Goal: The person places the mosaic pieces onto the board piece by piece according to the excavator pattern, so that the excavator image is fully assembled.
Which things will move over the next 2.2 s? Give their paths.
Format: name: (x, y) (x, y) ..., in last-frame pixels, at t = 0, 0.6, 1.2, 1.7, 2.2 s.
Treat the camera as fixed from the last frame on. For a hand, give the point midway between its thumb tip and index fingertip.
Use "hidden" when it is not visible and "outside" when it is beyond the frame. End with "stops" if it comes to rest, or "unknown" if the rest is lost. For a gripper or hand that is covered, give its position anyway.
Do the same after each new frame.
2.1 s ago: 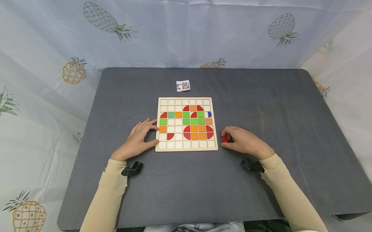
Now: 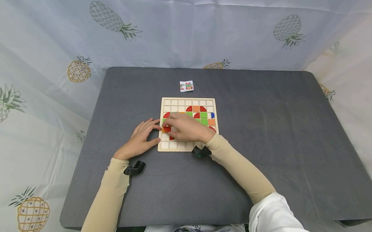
right hand: (165, 131) (161, 137) (160, 139) (162, 138) (173, 123)

